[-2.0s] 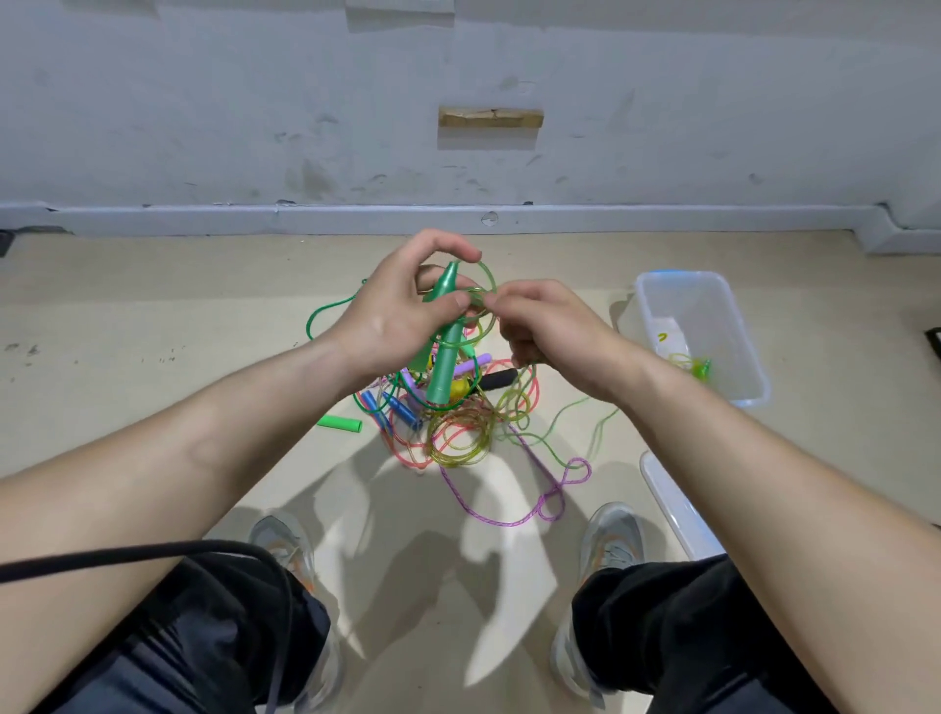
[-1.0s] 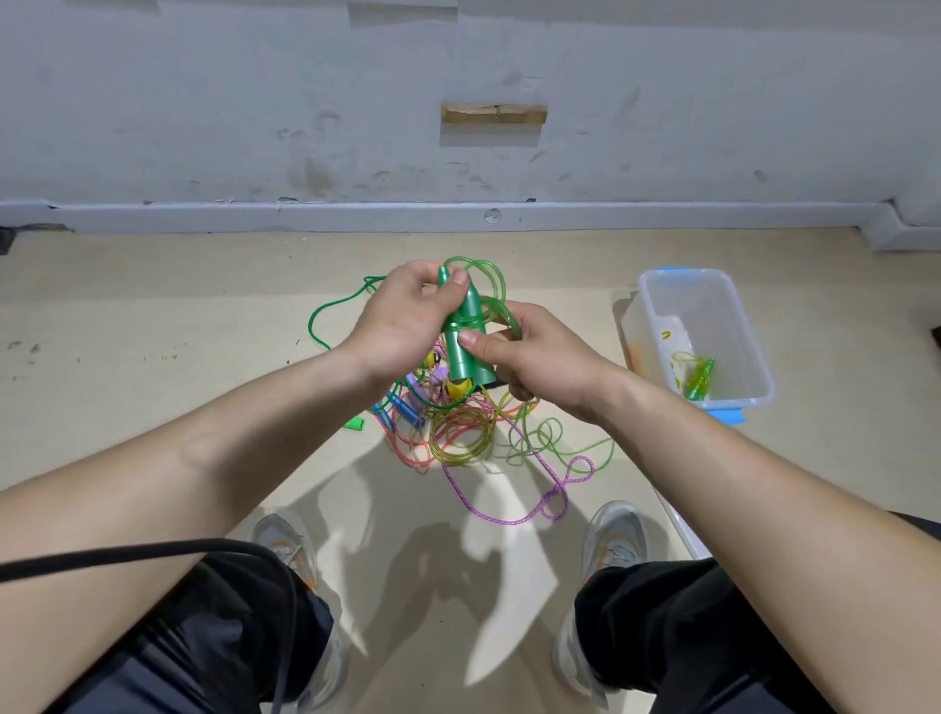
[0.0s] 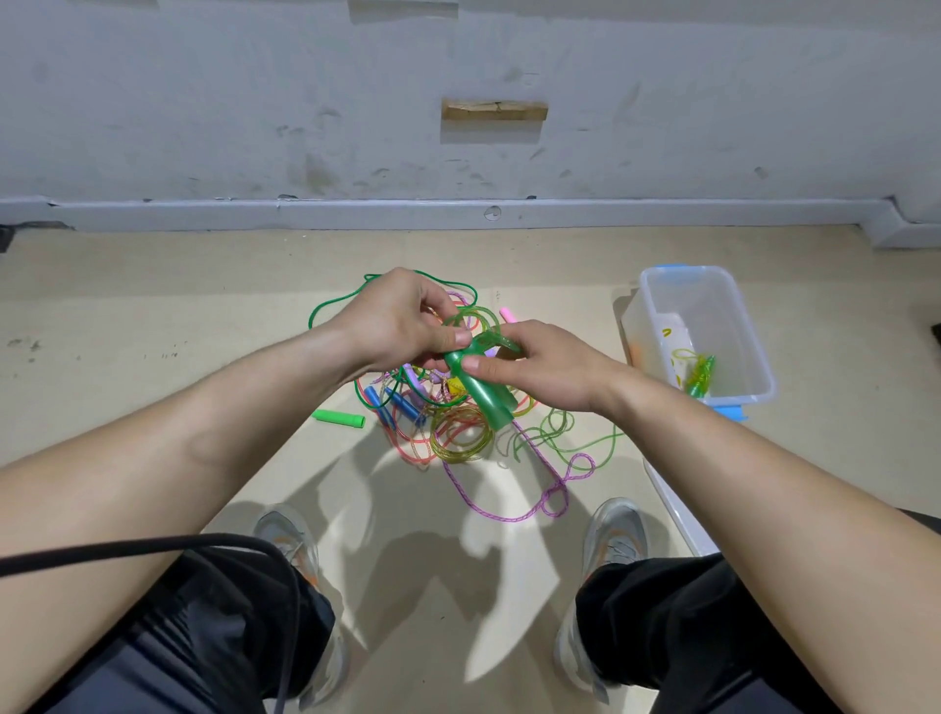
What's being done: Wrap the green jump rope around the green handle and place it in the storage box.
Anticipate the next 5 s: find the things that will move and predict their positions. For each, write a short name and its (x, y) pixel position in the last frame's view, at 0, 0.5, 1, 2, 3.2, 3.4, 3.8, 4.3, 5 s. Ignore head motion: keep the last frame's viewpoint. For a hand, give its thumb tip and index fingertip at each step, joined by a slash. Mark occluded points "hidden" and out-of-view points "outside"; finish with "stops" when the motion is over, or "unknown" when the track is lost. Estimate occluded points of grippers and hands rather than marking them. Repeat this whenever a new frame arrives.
green jump rope with translucent green handles: (476, 371) (480, 377) (530, 349) (499, 340) (497, 335) (518, 330) (465, 258) (488, 327) (457, 268)
left hand: (467, 338)/(457, 334) (471, 346)/(464, 336) (502, 338)/(501, 333) (478, 321)/(475, 315) (473, 314)/(471, 308) (481, 309)/(481, 303) (422, 255)/(421, 253) (462, 305)/(459, 300) (419, 257)/(416, 258)
right hand: (461, 360)/(472, 375) (484, 329)/(547, 346) (545, 257)/(578, 287) (495, 327)/(511, 320) (505, 305)/(510, 317) (523, 297)/(535, 297) (484, 332)/(486, 367) (505, 300)/(503, 303) (469, 330)/(480, 369)

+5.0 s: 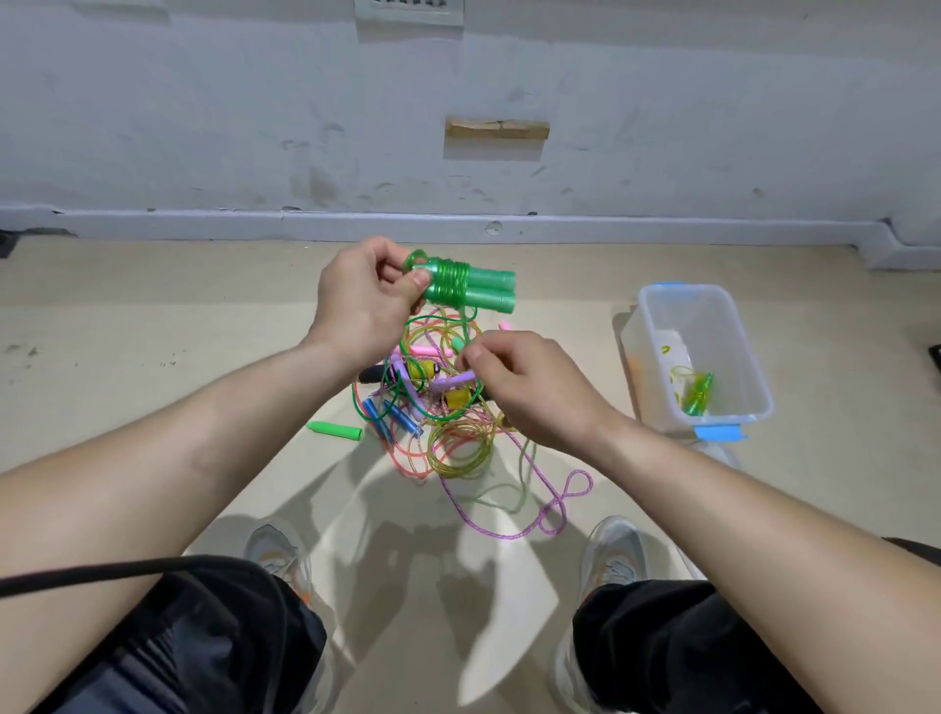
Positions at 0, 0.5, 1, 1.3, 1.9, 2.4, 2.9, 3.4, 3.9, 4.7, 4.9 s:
green jump rope with translucent green handles: (459, 286) (500, 337) (481, 265) (460, 290) (508, 347) (444, 276) (501, 325) (457, 286) (464, 301) (481, 307) (481, 312)
left hand: (420, 274)/(418, 275) (460, 315)/(462, 310) (440, 275)/(438, 277) (423, 272)/(417, 276) (471, 321)/(466, 320) (404, 264)/(398, 269) (458, 305)/(455, 306) (410, 277)/(409, 283) (425, 281)/(416, 285) (435, 299)/(435, 303) (445, 297)/(444, 303)
right hand: (470, 348)/(480, 387) (524, 308)/(532, 318) (494, 328)/(488, 376) (467, 350)/(494, 385) (522, 318)/(530, 327) (478, 334)/(467, 368) (533, 290)/(550, 303) (493, 330)/(477, 358) (509, 332)/(502, 332) (517, 305)/(519, 313) (512, 317)/(519, 321)

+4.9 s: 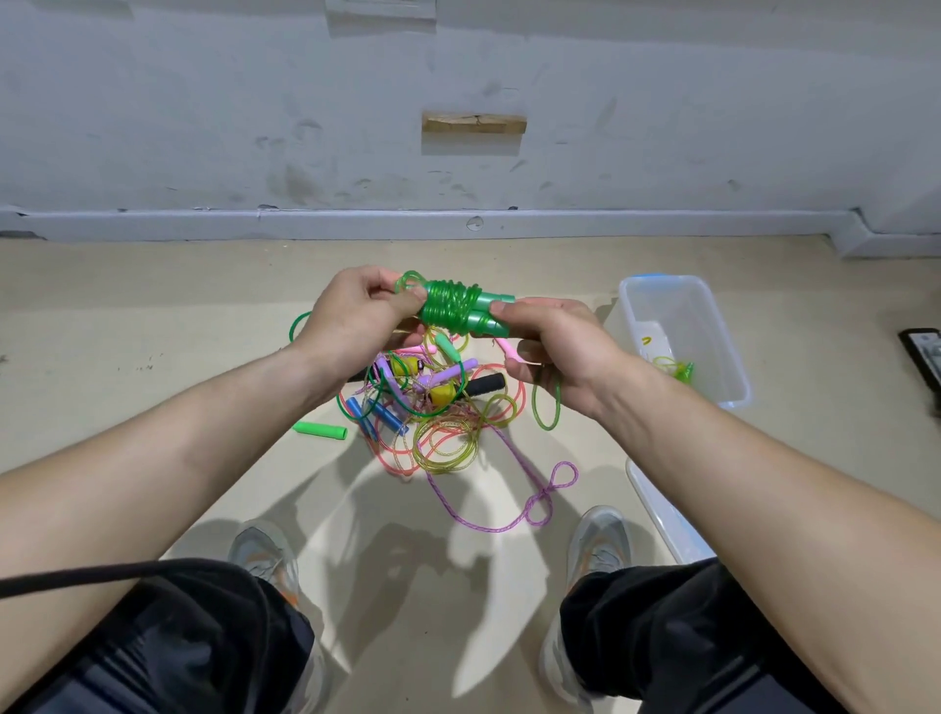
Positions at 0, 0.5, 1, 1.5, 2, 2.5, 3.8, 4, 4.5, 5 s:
green jump rope with translucent green handles: (457, 306) (444, 324) (454, 320) (448, 318) (428, 312) (444, 309) (440, 345) (455, 360) (466, 346) (459, 328)
left hand: (421, 292)/(420, 298) (485, 338)/(474, 321) (472, 308)/(473, 313) (466, 295)/(460, 316) (428, 282)/(446, 303) (447, 322)/(459, 321) (423, 334)/(421, 353) (427, 332)/(424, 343) (441, 338)/(441, 340) (445, 334)/(441, 351)
right hand: (488, 311)/(495, 314) (462, 319)/(466, 335) (488, 304)/(496, 321) (475, 308)/(485, 311) (457, 320)/(456, 334) (474, 347)/(469, 337) (436, 365)/(431, 356) (445, 309)/(435, 341) (471, 301)/(498, 344) (456, 308)/(482, 332)

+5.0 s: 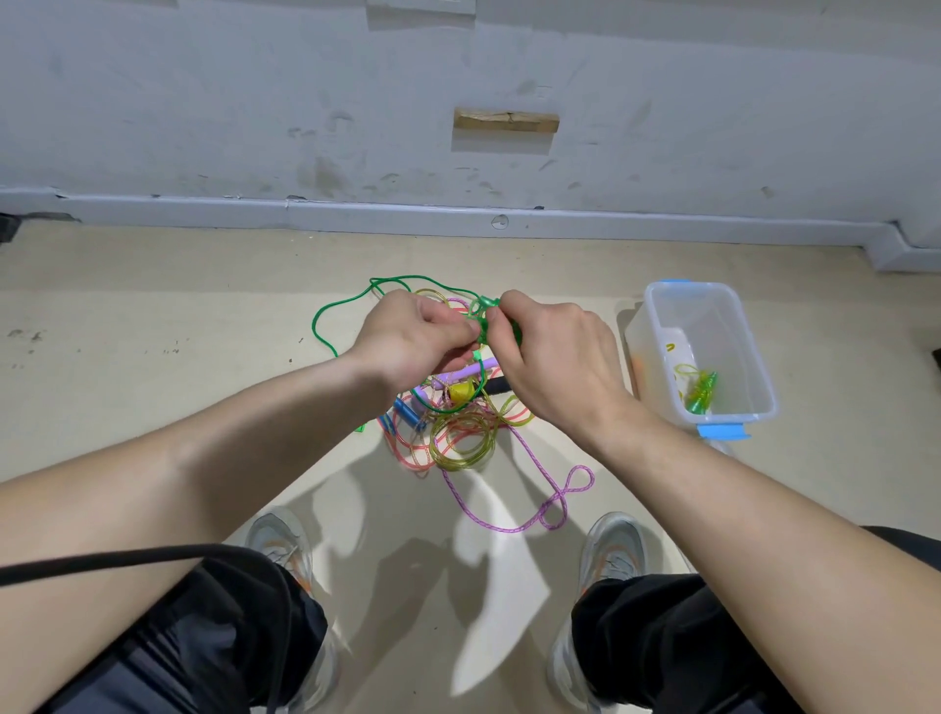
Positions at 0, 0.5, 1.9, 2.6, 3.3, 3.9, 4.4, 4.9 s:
green jump rope with translucent green handles: (493, 327) (490, 331) (497, 359) (495, 303) (510, 365) (479, 376) (539, 374) (680, 383)
left hand: (476, 332)/(471, 349) (476, 344)/(471, 348) (481, 345)/(483, 343) (466, 329)/(465, 333) (444, 312)/(435, 294) (418, 297)/(415, 283) (478, 300)/(480, 320) (665, 365)/(670, 362)
right hand: (491, 307)/(516, 332) (491, 313)/(494, 311) (491, 315)/(488, 326) (494, 315)/(487, 303) (482, 385)/(494, 356) (452, 396)/(465, 359) (528, 358)/(514, 337) (681, 363)/(699, 370)

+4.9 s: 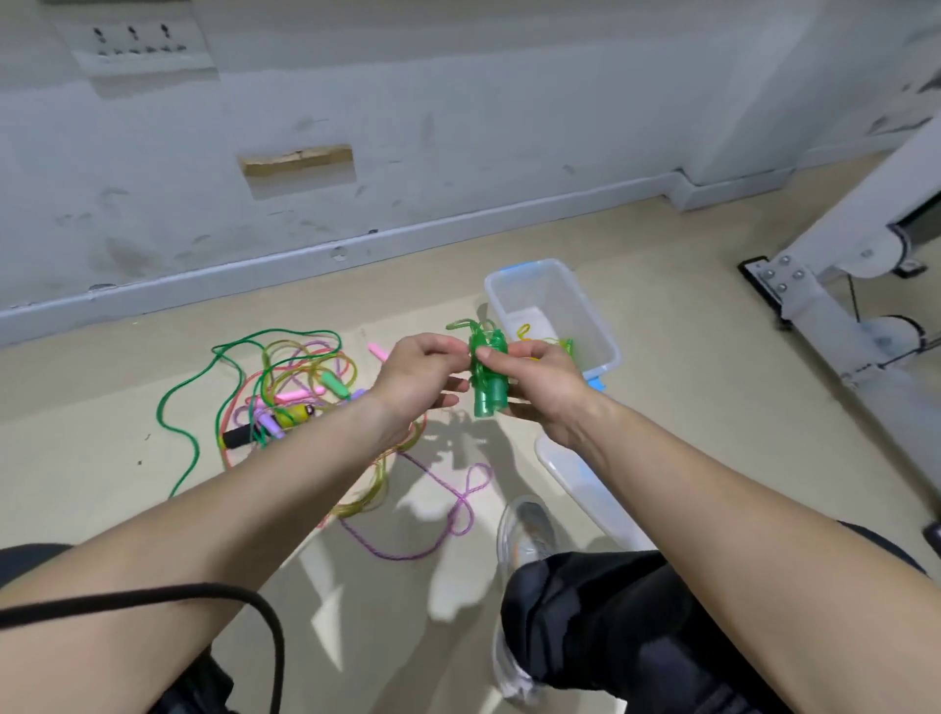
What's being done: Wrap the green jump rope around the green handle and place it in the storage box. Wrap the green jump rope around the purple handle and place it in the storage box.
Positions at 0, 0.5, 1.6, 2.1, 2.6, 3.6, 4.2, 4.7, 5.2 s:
green jump rope with translucent green handles: (488, 368) (567, 337) (550, 355) stops
yellow-green jump rope with purple handles: (309, 405) (309, 405) (309, 405) (309, 405) (309, 405) (327, 429) (277, 390) (124, 300) (165, 350)
dark green jump rope with light green handles: (243, 386) (243, 386) (243, 386) (243, 386) (243, 386) (246, 400) (296, 443) (222, 462) (222, 462)
left hand: (465, 357)/(470, 352) (550, 337)/(557, 336) (360, 471)/(361, 488) (288, 521)/(297, 521) (301, 451)/(306, 434) (326, 422)/(324, 416) (273, 376)/(267, 377) (34, 265)/(86, 288) (171, 369)/(199, 350)
right hand: (475, 351)/(499, 351) (560, 324)/(577, 328) (412, 430)/(417, 435) (342, 483)/(339, 479) (349, 404)/(352, 396) (335, 413)/(347, 424) (357, 401)/(343, 389) (284, 390)/(291, 392) (226, 266)/(196, 273)

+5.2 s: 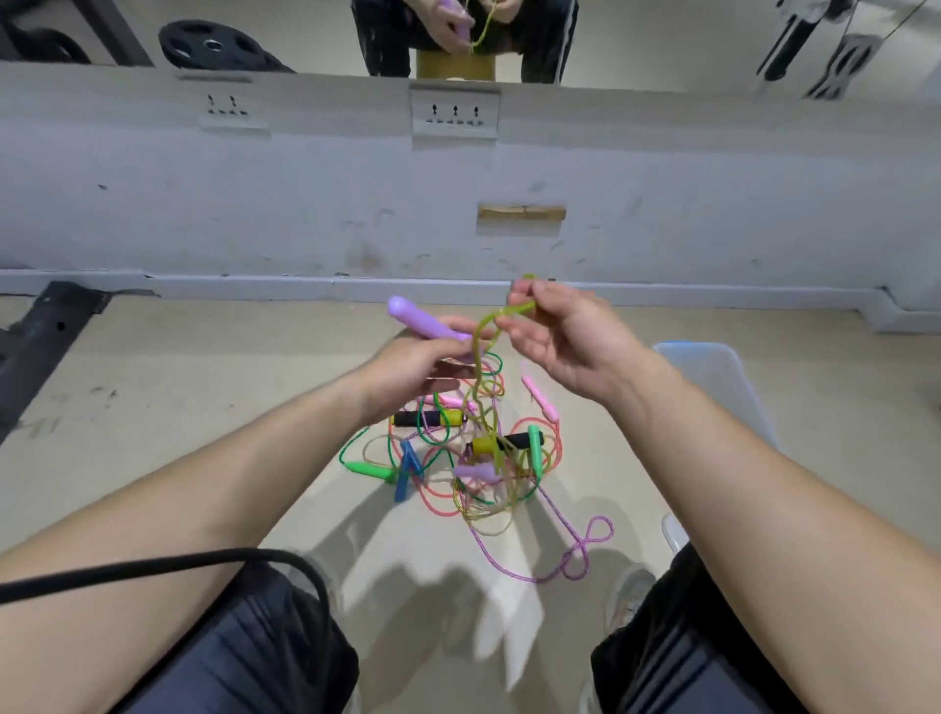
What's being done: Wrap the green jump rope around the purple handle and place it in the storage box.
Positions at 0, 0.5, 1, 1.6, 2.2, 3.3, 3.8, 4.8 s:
yellow-green jump rope with purple handles: (463, 336) (473, 301) (413, 296) (470, 362) (452, 314) (474, 365) (458, 360) (464, 348)
left hand: (476, 350)/(491, 342) (463, 276)/(479, 279) (407, 267)/(408, 259) (504, 370)/(492, 364) (452, 279)/(461, 292) (509, 372)/(489, 389) (477, 389)/(460, 393) (471, 304)/(473, 322)
right hand: (532, 288)/(517, 289) (562, 309)/(527, 322) (505, 433)/(508, 438) (515, 302)/(508, 305) (496, 442)/(503, 448) (537, 284)/(525, 294) (465, 368)/(474, 365) (486, 447)/(471, 419)

